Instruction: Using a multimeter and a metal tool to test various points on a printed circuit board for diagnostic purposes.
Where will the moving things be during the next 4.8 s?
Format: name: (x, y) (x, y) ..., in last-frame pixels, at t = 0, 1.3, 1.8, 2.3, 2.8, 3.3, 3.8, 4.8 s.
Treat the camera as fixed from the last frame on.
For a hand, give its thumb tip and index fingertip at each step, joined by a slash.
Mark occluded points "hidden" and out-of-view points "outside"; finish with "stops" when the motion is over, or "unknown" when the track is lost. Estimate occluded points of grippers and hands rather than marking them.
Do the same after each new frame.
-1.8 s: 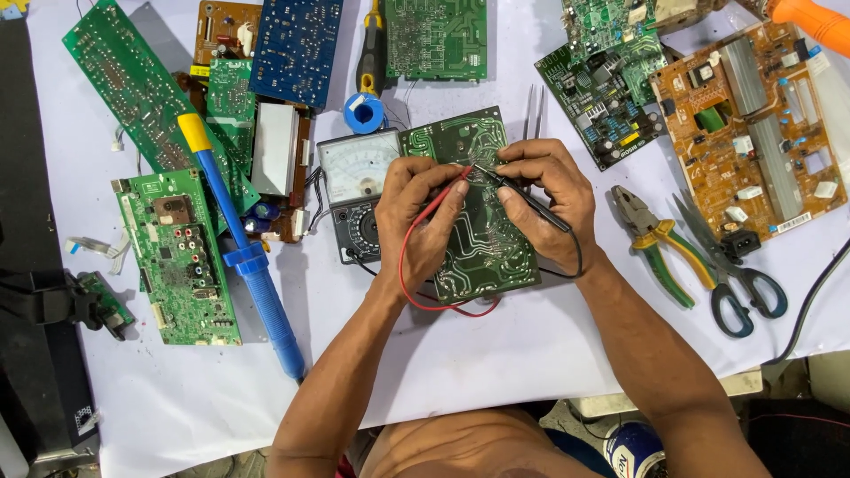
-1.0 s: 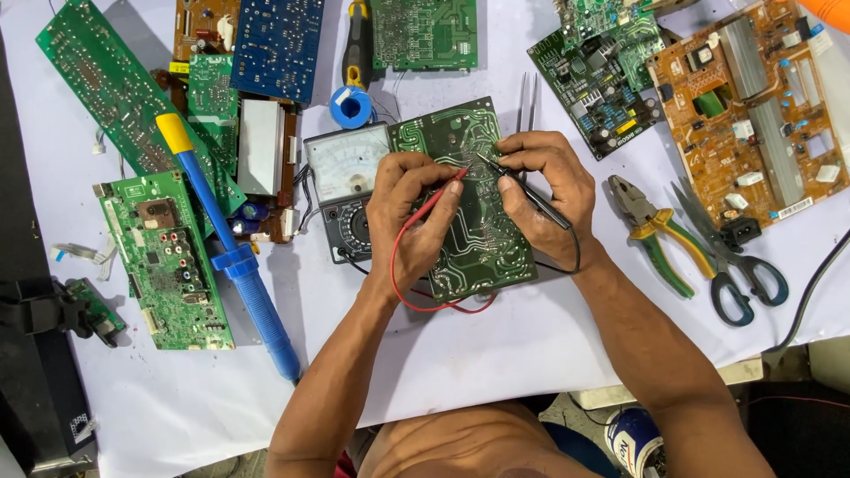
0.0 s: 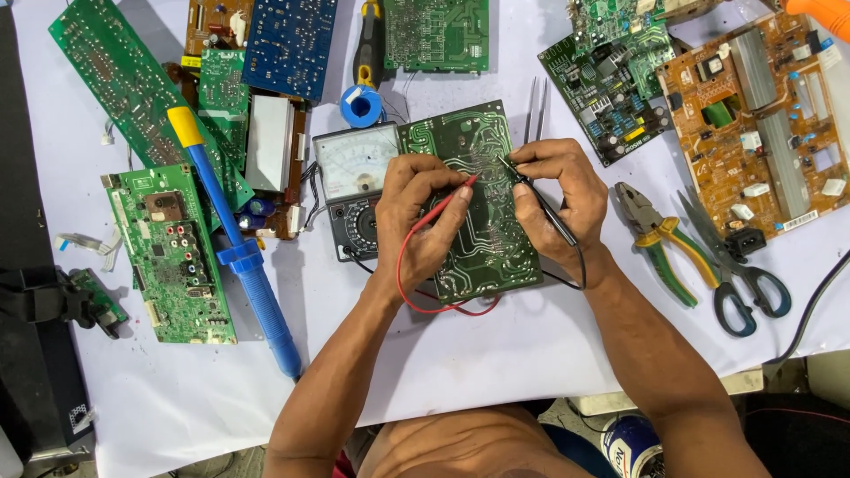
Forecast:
right hand: (517, 179)/(518, 173) (517, 180)/(519, 173) (517, 179)/(518, 174) (512, 181)/(513, 174) (510, 178)/(511, 167) (506, 179)/(507, 164) stops

